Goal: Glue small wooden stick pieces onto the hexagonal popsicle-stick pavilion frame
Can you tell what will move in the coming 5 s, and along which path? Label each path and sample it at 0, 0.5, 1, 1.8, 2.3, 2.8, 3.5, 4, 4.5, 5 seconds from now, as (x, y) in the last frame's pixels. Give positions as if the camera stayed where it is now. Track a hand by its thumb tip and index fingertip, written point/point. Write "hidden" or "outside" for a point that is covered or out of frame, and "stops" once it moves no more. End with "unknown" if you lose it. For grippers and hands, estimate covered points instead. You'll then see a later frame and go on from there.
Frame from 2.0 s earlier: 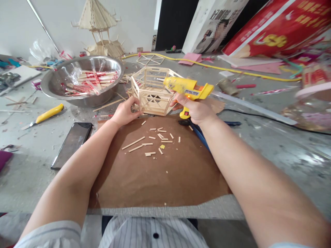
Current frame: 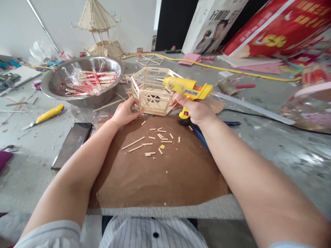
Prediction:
yellow hot glue gun: (187, 90) (188, 89) (194, 85) (210, 113) (219, 101) (217, 104) (214, 107) (225, 114) stops
left hand: (141, 113)/(138, 106) (142, 114)/(139, 104) (137, 110)/(137, 105) (151, 134)/(149, 134) (144, 133)/(142, 133) (145, 135)/(143, 136) (145, 133)/(144, 136) (144, 133)/(145, 135) (144, 134)/(144, 136) (146, 138)/(148, 136)
right hand: (176, 96)/(175, 98) (176, 96)/(175, 98) (182, 92)/(180, 94) (194, 120)/(189, 120) (215, 96)/(212, 103) unknown

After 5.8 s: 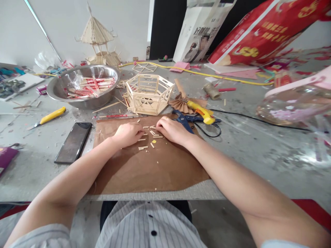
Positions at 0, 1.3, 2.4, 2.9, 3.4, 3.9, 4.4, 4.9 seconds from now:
left hand: (142, 133)/(142, 134) (142, 120)/(139, 126) (137, 135)/(136, 137) (130, 123)/(130, 125) (125, 111)/(125, 111) (129, 112)/(128, 111) (125, 112)/(125, 112) (124, 113)/(123, 115)
right hand: (157, 127)/(158, 129) (175, 118)/(174, 118) (172, 122)/(170, 123) (160, 131)/(159, 132) (160, 131)/(159, 132) (160, 131)/(159, 132) (160, 131)/(159, 132) (162, 129)/(160, 130)

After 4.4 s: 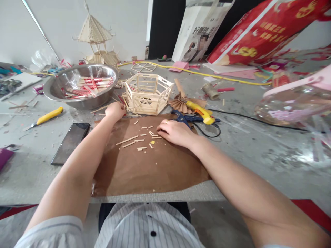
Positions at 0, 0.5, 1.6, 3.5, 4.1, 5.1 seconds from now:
yellow hot glue gun: (201, 111) (201, 111) (201, 111) hidden (186, 98) (173, 114)
short wooden stick piece: hidden hidden (149, 127) (143, 121) (139, 118) (142, 120)
left hand: (123, 112)/(123, 112) (122, 113)/(122, 116) (151, 132)/(148, 137) (145, 125)/(139, 133) (142, 122)/(137, 130) (141, 125)/(138, 133)
right hand: (159, 131)/(158, 132) (161, 129)/(158, 130) (150, 124)/(153, 127) unknown

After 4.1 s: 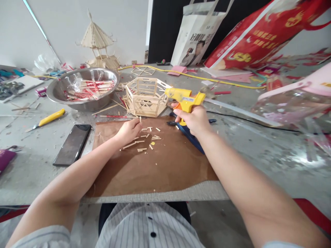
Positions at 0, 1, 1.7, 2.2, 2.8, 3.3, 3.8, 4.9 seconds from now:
yellow hot glue gun: (185, 101) (173, 116) (172, 117) (171, 117) (172, 116) (172, 116) (173, 115) (204, 105)
short wooden stick piece: (140, 120) (142, 122) (142, 122) (142, 122) (142, 122) (142, 122) (143, 122) (145, 125)
left hand: (142, 124)/(138, 132) (142, 126)/(139, 134) (142, 127)/(140, 135) (142, 128)/(139, 136) (142, 128)/(140, 136) (142, 128)/(139, 136) (142, 128)/(139, 136) (146, 130)/(142, 138)
right hand: (173, 110)/(174, 108) (167, 125)/(168, 125) (166, 125)/(171, 128) (166, 126)/(172, 127) (166, 126)/(172, 127) (167, 125)/(172, 126) (168, 124)/(173, 126) (201, 100)/(201, 106)

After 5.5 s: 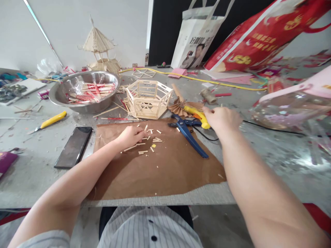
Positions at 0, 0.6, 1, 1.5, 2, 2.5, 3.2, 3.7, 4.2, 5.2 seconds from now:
short wooden stick piece: (146, 128) (146, 128) (146, 129) (144, 126) (143, 126) (147, 126) (152, 128) stops
short wooden stick piece: hidden hidden hidden (158, 139) (158, 139) (164, 138) (156, 128) stops
left hand: (147, 133)/(145, 140) (148, 132)/(142, 141) (149, 133)/(142, 142) (145, 131)/(140, 139) (145, 130)/(140, 138) (148, 131)/(142, 139) (154, 133)/(148, 142) stops
right hand: (202, 108)/(210, 117) (157, 137)/(157, 138) (159, 136)/(159, 137) (161, 137)/(160, 139) (160, 135)/(160, 136) (167, 141)/(166, 143) (156, 127)/(158, 128) (155, 126)/(157, 128) (155, 127)/(157, 129) (155, 128)/(156, 126)

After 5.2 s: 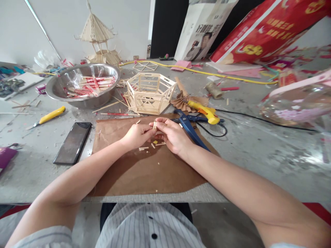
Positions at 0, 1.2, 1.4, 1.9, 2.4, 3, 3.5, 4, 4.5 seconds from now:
yellow hot glue gun: (204, 111) (204, 111) (204, 111) (204, 111) (204, 111) (204, 111) (204, 111) (201, 109) (224, 86)
short wooden stick piece: (154, 125) (155, 125) (154, 125) (156, 124) (155, 122) (152, 120) (149, 119) (147, 118) (146, 117)
short wooden stick piece: (155, 125) (156, 125) (156, 125) (157, 124) (156, 123) (152, 121) (150, 120) (147, 119) (147, 118)
left hand: (158, 130)/(151, 140) (159, 131)/(152, 141) (158, 131)/(152, 140) (158, 129)/(156, 133) (155, 126)/(153, 129) (150, 121)/(147, 125) (148, 120)/(145, 125) (146, 119)/(143, 123) (145, 118)/(142, 122)
right hand: (156, 123)/(158, 121) (156, 123)/(159, 122) (156, 123)/(160, 121) (157, 121)/(161, 120) (159, 121)/(161, 119) (159, 121)/(158, 117) (191, 99)/(193, 99) (202, 104)/(210, 111) (216, 95)/(226, 90)

